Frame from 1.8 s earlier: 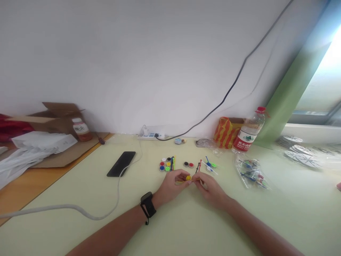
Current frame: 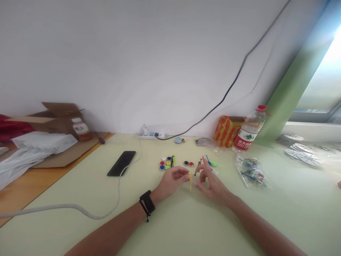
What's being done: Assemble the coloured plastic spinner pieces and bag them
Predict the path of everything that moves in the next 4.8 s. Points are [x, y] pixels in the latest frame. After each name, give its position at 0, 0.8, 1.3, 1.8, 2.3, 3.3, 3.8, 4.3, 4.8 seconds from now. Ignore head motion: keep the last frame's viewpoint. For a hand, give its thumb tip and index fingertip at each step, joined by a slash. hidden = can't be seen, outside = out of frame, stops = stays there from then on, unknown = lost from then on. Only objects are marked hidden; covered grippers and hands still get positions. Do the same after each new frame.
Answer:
right hand: [196, 183]/[193, 169] [195, 182]/[191, 169] [195, 183]/[201, 188] [195, 183]/[194, 163] [195, 182]/[200, 185] [195, 182]/[195, 181] [195, 181]/[202, 192] [196, 182]/[192, 177] [195, 183]/[192, 168]

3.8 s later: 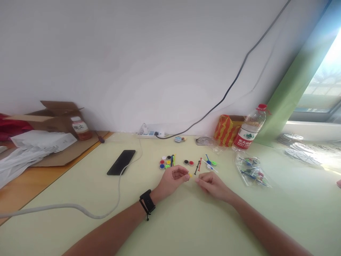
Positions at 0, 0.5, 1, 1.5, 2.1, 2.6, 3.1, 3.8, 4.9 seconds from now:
yellow round spinner base: [191, 176] [191, 176] [190, 175] [191, 177] [194, 181] hidden hidden [216, 171] [216, 171]
yellow spinner arrow: [192, 177] [193, 177] [192, 177] [192, 179] [195, 186] [206, 173] [209, 169] [214, 167] hidden
red spinner arrow: [200, 164] [200, 164] [200, 164] [200, 164] [200, 164] [200, 164] [200, 164] [194, 172] [194, 178]
left hand: [192, 177]/[189, 175] [191, 177]/[189, 175] [191, 177]/[189, 175] [191, 178]/[189, 175] [196, 188]/[193, 180] [193, 183]/[192, 183] [194, 184]/[193, 184] [191, 187]/[195, 181] [194, 193]/[199, 191]
right hand: [196, 180]/[202, 191] [197, 181]/[192, 176] [196, 182]/[192, 167] [194, 182]/[195, 182] [195, 183]/[200, 188] [212, 179]/[214, 182] [211, 172]/[213, 176] [197, 185]/[192, 182] [198, 180]/[193, 173]

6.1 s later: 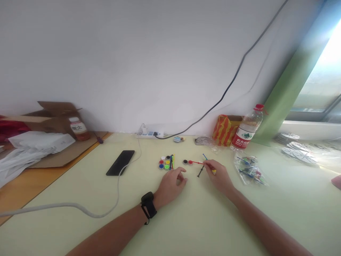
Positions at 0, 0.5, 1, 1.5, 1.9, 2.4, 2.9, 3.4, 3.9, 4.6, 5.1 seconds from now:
red round spinner base: [190, 162] [190, 162] [190, 162] [190, 162] [190, 168] [186, 179] [187, 177] [186, 178] [187, 177] [189, 178] [191, 181]
red spinner arrow: [198, 163] [198, 162] [198, 162] [199, 162] [198, 167] [193, 170] [195, 176] [193, 177] [193, 177] [192, 179] [191, 186]
left hand: [185, 180]/[187, 174] [186, 180]/[187, 178] [186, 180]/[187, 175] [186, 181]/[187, 176] [186, 181]/[188, 176] [187, 182]/[186, 180] [191, 182]/[193, 178] [192, 182]/[192, 179] [191, 181]/[192, 180] [190, 181]/[192, 180] [193, 184]/[195, 184]
right hand: [207, 166]/[204, 166] [207, 166]/[203, 166] [207, 166]/[203, 166] [206, 166]/[201, 165] [207, 169]/[204, 170] [204, 168]/[202, 171] [195, 177]/[192, 177] [194, 178]/[193, 182] [196, 178]/[192, 179] [194, 179]/[192, 182] [196, 176]/[192, 171]

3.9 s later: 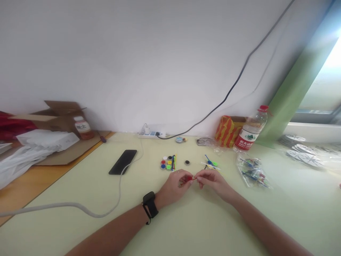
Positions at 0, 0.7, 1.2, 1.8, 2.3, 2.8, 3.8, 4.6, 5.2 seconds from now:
red spinner arrow: [195, 178] [194, 180] [193, 187] [192, 177] [193, 181] [192, 178] [190, 179] [194, 178] [191, 176]
left hand: [193, 183]/[194, 181] [192, 182]/[193, 181] [195, 185]/[197, 185] [193, 179]/[191, 176] [193, 180]/[192, 178] [193, 179]/[190, 177] [192, 174]/[193, 172] [193, 177]/[191, 176] [195, 183]/[191, 181]
right hand: [198, 179]/[194, 180] [196, 181]/[194, 184] [198, 177]/[194, 173] [201, 174]/[210, 192] [197, 180]/[195, 177] [204, 171]/[208, 191] [198, 177]/[194, 170] [196, 178]/[198, 184] [194, 182]/[198, 189]

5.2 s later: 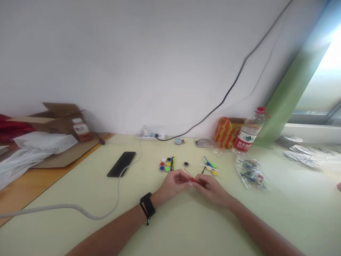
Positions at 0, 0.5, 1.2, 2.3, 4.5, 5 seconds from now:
red round spinner base: [192, 180] [200, 166] [213, 168] stops
red spinner arrow: [190, 177] [199, 165] [213, 167] stops
right hand: [193, 184]/[197, 190] [203, 170]/[201, 173] [201, 176]/[201, 177] [213, 174]/[212, 176] unknown

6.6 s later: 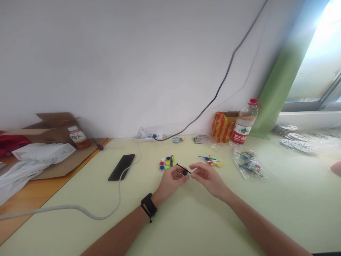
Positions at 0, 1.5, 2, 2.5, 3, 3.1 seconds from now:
black round spinner base: [184, 173] [188, 174] [187, 172] [190, 175] [194, 172] [194, 172]
black spinner arrow: [184, 169] [190, 175] [189, 173] [192, 176] [195, 171] [195, 171]
left hand: [190, 177]/[187, 173] [188, 175]/[188, 170] [188, 174]/[187, 170] [191, 179]/[189, 173] [192, 187]/[195, 177] [192, 188]/[195, 175]
right hand: [192, 174]/[190, 170] [195, 173]/[191, 162] [196, 170]/[203, 184] [191, 177]/[196, 184] [212, 158]/[213, 151] [210, 160]/[209, 153]

